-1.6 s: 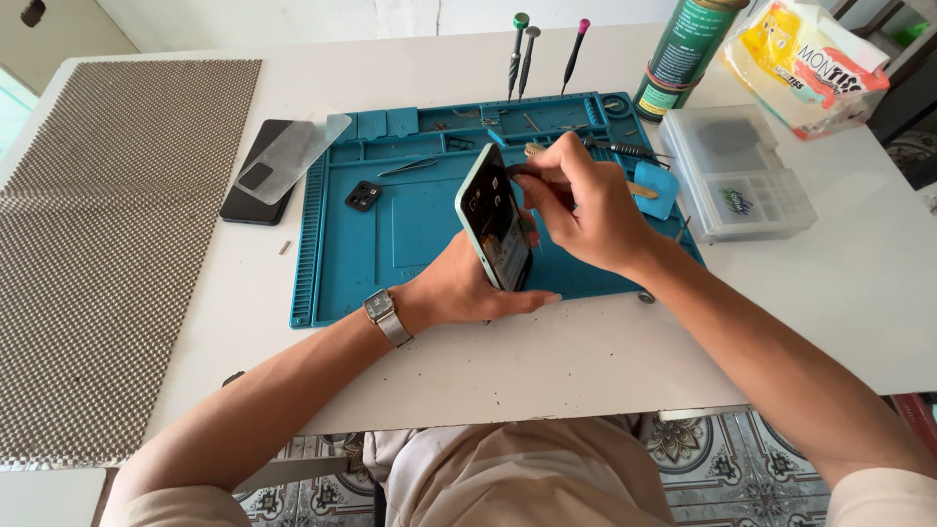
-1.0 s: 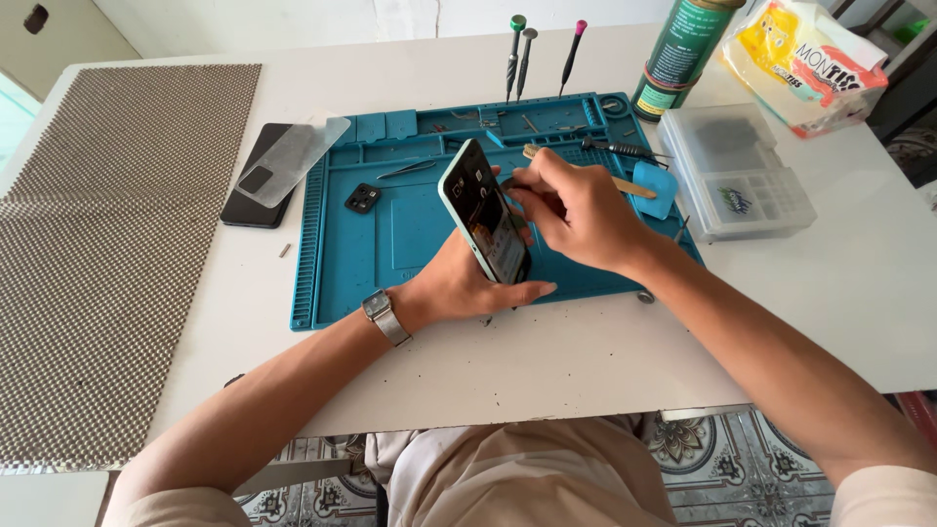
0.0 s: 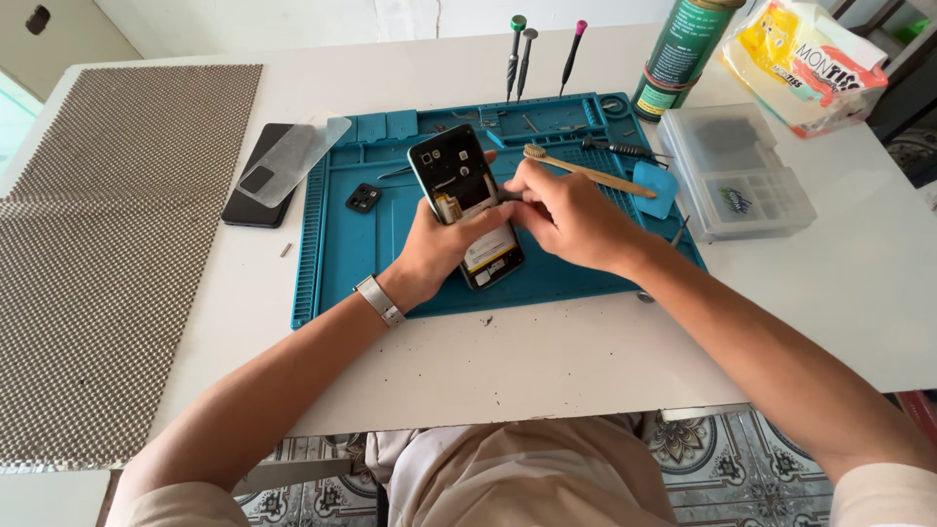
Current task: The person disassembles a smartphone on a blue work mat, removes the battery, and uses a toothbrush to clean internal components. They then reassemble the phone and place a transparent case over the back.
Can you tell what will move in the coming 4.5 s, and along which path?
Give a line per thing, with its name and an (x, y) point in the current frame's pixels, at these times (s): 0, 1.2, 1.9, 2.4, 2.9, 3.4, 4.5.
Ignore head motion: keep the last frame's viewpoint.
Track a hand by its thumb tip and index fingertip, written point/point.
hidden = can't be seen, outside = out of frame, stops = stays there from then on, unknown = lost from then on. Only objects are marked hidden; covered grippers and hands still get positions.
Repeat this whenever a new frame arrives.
opened smartphone with mint green frame: (467, 206) (471, 206) (468, 205) (467, 206) (466, 206) (466, 206) (445, 200)
thin metal pry pick: (508, 195) (516, 201) (513, 205) (512, 201) (514, 216) (514, 215) (511, 239)
left hand: (505, 213)/(492, 157) (497, 218)/(498, 165) (496, 202)/(494, 168) (498, 200)/(498, 170) (496, 201)/(496, 172) (495, 201)/(496, 172) (362, 152)/(474, 148)
right hand: (514, 210)/(518, 191) (520, 214)/(524, 200) (517, 221)/(523, 205) (511, 214)/(522, 202) (517, 226)/(523, 210) (519, 229)/(529, 218) (513, 255)/(510, 236)

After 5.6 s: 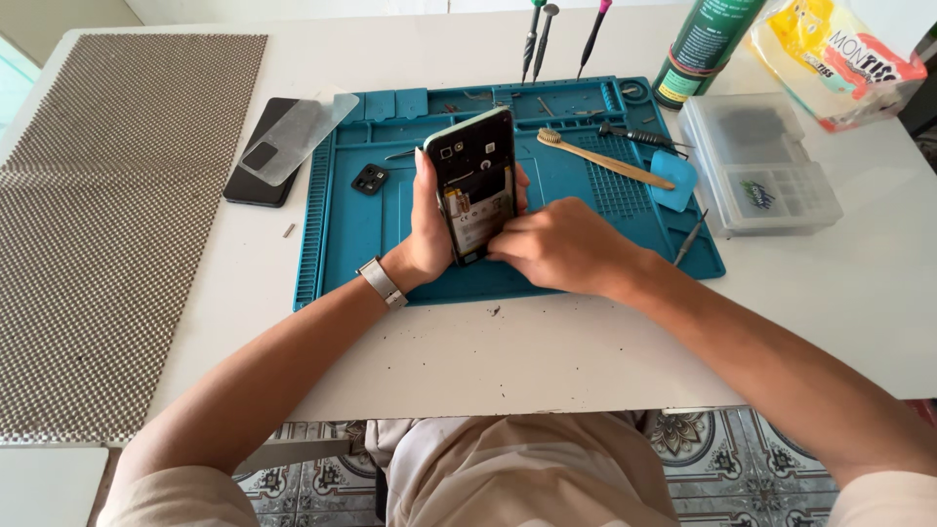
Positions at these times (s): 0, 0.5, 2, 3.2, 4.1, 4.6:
opened smartphone with mint green frame: (473, 184) (476, 185) (481, 167) (494, 260) (495, 225) (474, 202)
left hand: (412, 146)/(518, 169) (413, 152)/(520, 173) (493, 150)/(474, 136) (502, 244)/(550, 233) (440, 152)/(542, 178) (423, 125)/(519, 148)
right hand: (503, 260)/(503, 257) (520, 254)/(509, 258) (549, 198)/(569, 199) (541, 208)/(547, 195) (559, 200)/(562, 193) (540, 141)/(540, 136)

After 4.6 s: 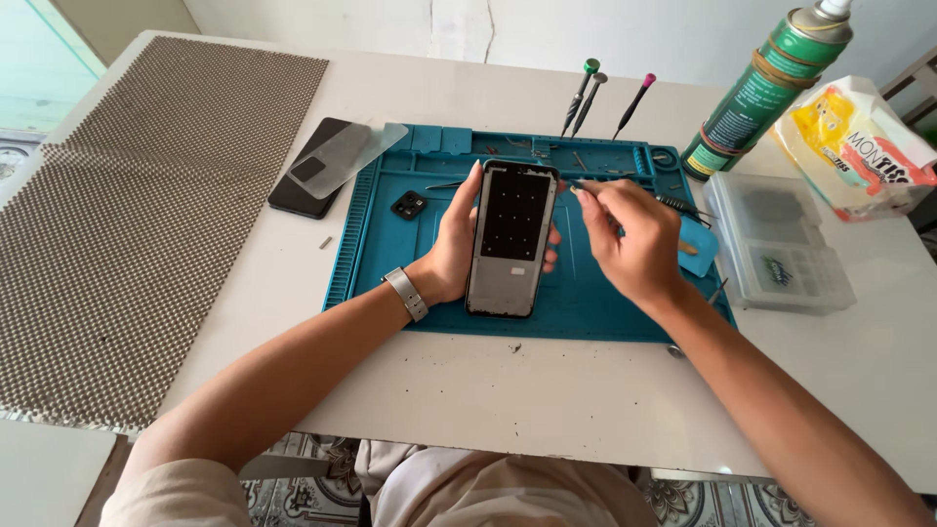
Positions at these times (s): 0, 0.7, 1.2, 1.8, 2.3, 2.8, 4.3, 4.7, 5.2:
opened smartphone with mint green frame: (511, 240) (521, 252) (521, 254) (524, 251) (529, 252) (535, 256) (521, 258) stops
thin metal pry pick: (574, 186) (554, 220) (557, 221) (565, 209) (569, 196) (592, 187) (549, 249) (547, 273) (544, 290)
left hand: (477, 163)/(559, 196) (484, 181)/(567, 217) (482, 181)/(564, 221) (486, 180)/(568, 221) (495, 183)/(570, 223) (508, 196)/(572, 221) (515, 203)/(540, 211) stops
right hand: (583, 193)/(583, 189) (569, 226)/(557, 200) (569, 231)/(563, 211) (575, 222)/(575, 216) (578, 199)/(586, 216) (582, 196)/(603, 217) (546, 258)/(571, 277) (544, 288)/(568, 302) (545, 300)/(561, 310)

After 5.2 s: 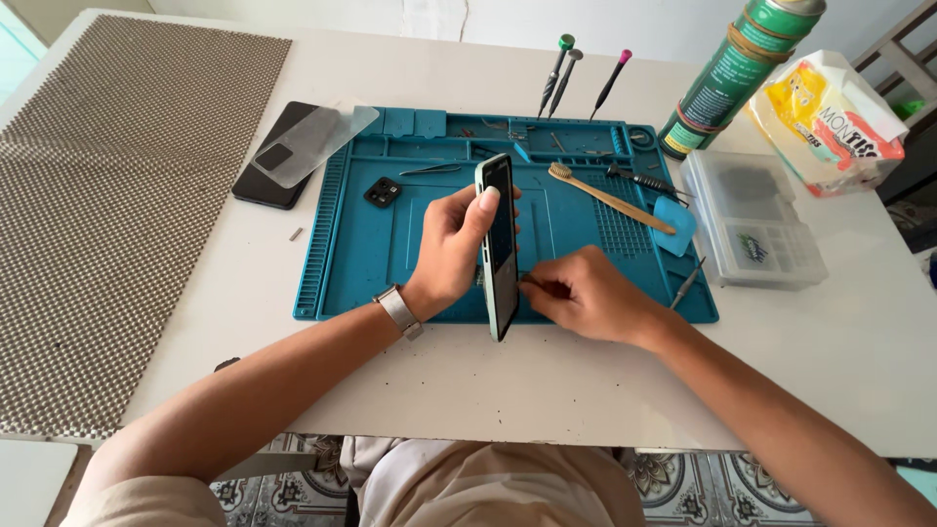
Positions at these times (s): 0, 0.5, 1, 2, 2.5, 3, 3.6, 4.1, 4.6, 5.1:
opened smartphone with mint green frame: (498, 246) (491, 244) (492, 243) (489, 241) (488, 229) (483, 225) (490, 217) (496, 219) (499, 218) (490, 216)
thin metal pry pick: (526, 278) (533, 267) (528, 267) (522, 279) (531, 268) (527, 258) (544, 242) hidden hidden hidden
left hand: (493, 192)/(519, 202) (472, 180)/(510, 199) (472, 179)/(511, 199) (468, 174)/(507, 198) (456, 177)/(513, 172) (448, 183)/(492, 167) (450, 167)/(516, 159) (454, 174)/(546, 178) (455, 180)/(545, 186) (445, 168)/(534, 180)
right hand: (526, 288)/(543, 298) (528, 278)/(539, 296) (524, 280)/(543, 297) (525, 292)/(546, 304) (527, 280)/(538, 288) (524, 266)/(530, 271) (542, 251)/(544, 253) (537, 289)/(524, 280) (551, 287)/(531, 279) (553, 279)/(530, 271)

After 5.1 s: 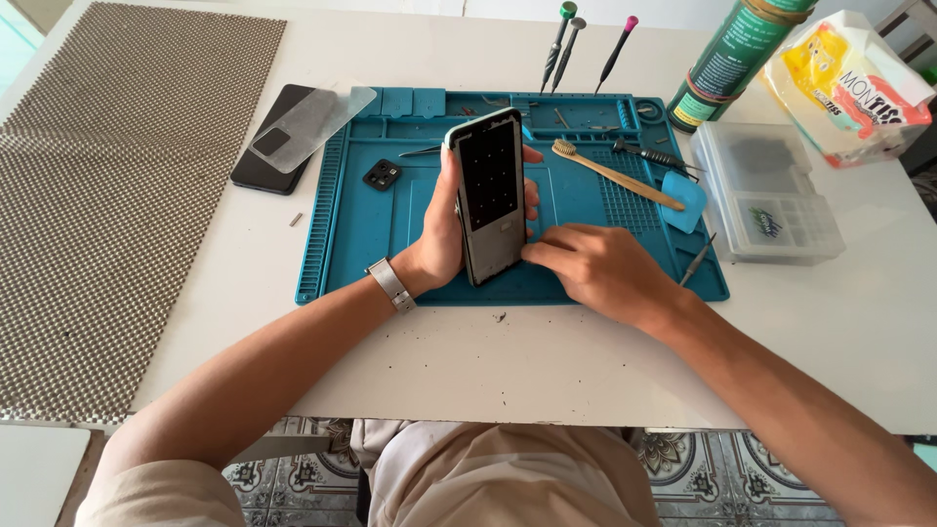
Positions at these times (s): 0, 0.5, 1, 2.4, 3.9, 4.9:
left hand: (441, 147)/(536, 158) (438, 144)/(532, 159) (440, 153)/(535, 162) (441, 155)/(525, 169) (435, 160)/(523, 176) (435, 157)/(529, 180)
right hand: (556, 261)/(532, 254) (558, 260)/(532, 252) (560, 259)/(534, 252) (557, 253)/(529, 248) (519, 285)/(493, 274) (487, 237)/(487, 240)

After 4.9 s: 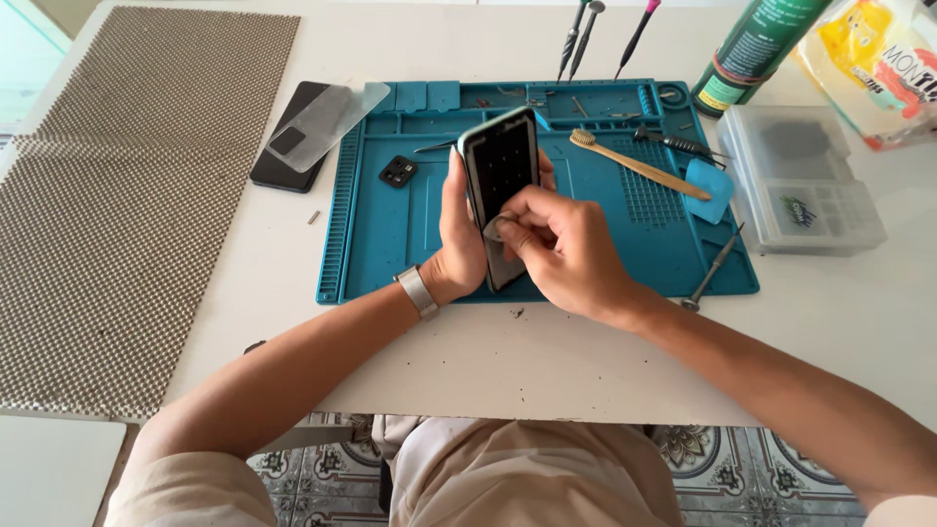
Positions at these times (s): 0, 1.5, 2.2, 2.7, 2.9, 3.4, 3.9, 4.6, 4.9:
opened smartphone with mint green frame: (502, 193) (553, 219) (510, 247) (507, 258) (516, 216) (534, 233) stops
thin metal pry pick: (498, 227) (576, 213) (481, 347) (464, 364) (502, 269) (560, 197) (547, 210) (545, 214) (533, 216)
left hand: (447, 148)/(545, 169) (511, 159)/(601, 179) (499, 148)/(568, 200) (497, 152)/(556, 204) (463, 126)/(559, 162) (487, 189)/(573, 205) (485, 205)/(562, 202) (485, 215)/(556, 190) (488, 209)/(554, 226)
right hand: (502, 229)/(502, 232) (576, 218)/(579, 212) (496, 335)/(486, 339) (477, 356)/(466, 357) (502, 279)/(504, 275) (561, 209)/(562, 203) (552, 217)/(543, 216) (551, 219)/(537, 215) (541, 216)/(519, 217)

